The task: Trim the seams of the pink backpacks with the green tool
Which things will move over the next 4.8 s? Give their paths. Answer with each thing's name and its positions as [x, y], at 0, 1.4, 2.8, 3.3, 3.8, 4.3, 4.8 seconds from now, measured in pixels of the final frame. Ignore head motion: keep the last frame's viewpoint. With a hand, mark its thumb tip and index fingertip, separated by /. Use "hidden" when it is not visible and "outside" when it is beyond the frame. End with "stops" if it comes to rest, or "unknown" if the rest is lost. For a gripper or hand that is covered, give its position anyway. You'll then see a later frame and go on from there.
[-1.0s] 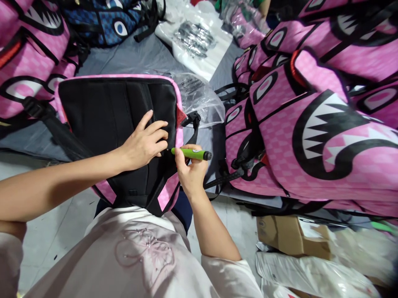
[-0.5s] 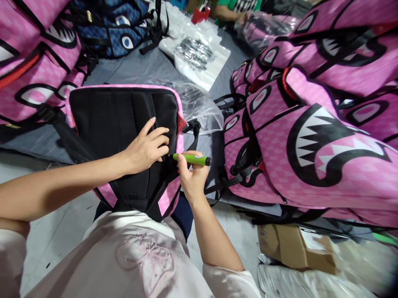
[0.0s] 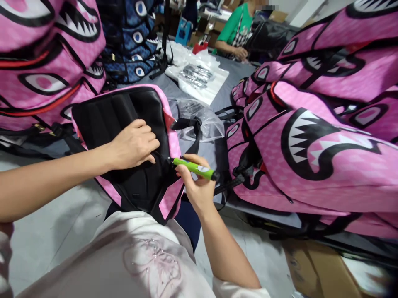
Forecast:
green pen-shaped trimming tool: [195, 169] [184, 182] [198, 156] [188, 160] [183, 158] [181, 158] [177, 158]
pink shark backpack with black back: [127, 149] [167, 192] [164, 180] [162, 179] stops
left hand: [157, 157]/[149, 149] [169, 151]/[182, 126] [170, 152]/[188, 125] [168, 149]/[186, 124] [167, 147]/[186, 124] stops
right hand: [176, 164]/[179, 156] [175, 178]/[171, 175] [188, 154]/[187, 147] [181, 161]/[174, 157] [180, 159]/[167, 157] [176, 159]/[166, 156] [171, 160]/[168, 157]

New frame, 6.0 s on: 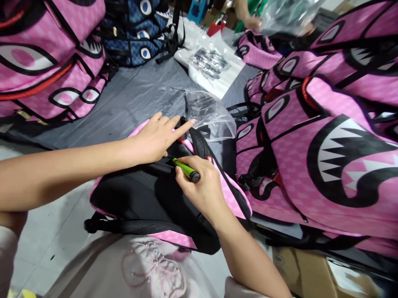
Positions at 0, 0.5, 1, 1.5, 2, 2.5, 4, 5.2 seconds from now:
green pen-shaped trimming tool: [186, 170] [175, 182] [181, 178] [166, 172] [156, 165] [155, 161] [155, 159] [155, 155]
pink shark backpack with black back: [167, 189] [175, 197] [179, 197] [177, 193] [175, 191] [174, 186] [175, 185] [166, 187]
left hand: [164, 151]/[191, 121] [144, 160]/[173, 122] [141, 152]/[167, 119] [135, 152]/[163, 119] [135, 150]/[161, 120] [137, 148]/[161, 119] [138, 146]/[161, 120] [140, 145]/[160, 119]
right hand: [179, 168]/[175, 165] [169, 181]/[164, 179] [175, 176]/[170, 172] [160, 172]/[155, 164] [149, 164]/[145, 157] [148, 161]/[144, 154] [148, 158]/[145, 152] [153, 156]/[149, 152]

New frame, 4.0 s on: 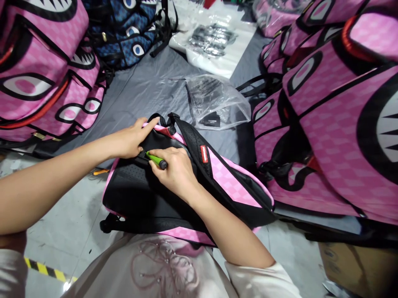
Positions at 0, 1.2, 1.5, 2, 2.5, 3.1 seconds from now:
green pen-shaped trimming tool: [156, 160] [154, 157] [252, 108] [217, 119] [231, 112] [181, 130]
pink shark backpack with black back: [182, 184] [173, 187] [172, 185] [174, 180] [175, 183] [169, 199]
left hand: [139, 149]/[158, 118] [141, 148]/[156, 118] [142, 146]/[156, 118] [142, 145]/[157, 119] [147, 148]/[158, 117] [140, 152]/[130, 128]
right hand: [148, 160]/[145, 155] [152, 158]/[148, 154] [239, 113]/[230, 105] [214, 123]/[215, 122] [231, 116]/[228, 116] [169, 136]/[167, 135]

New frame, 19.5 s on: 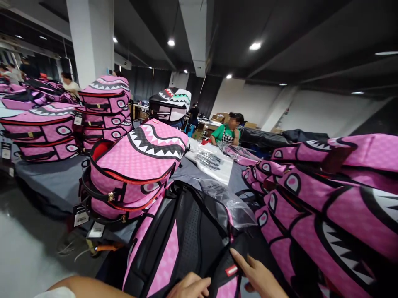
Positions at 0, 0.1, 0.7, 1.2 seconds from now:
green pen-shaped trimming tool: hidden hidden [248, 269] [256, 284]
pink shark backpack with black back: [183, 244] [185, 248] [180, 261] [175, 258]
left hand: outside/[213, 286] outside/[216, 289] [204, 285]/[207, 288] [216, 216]/[216, 211]
right hand: [233, 249]/[234, 259] [241, 254]/[244, 261] [270, 271]/[244, 260] [255, 276]/[252, 271]

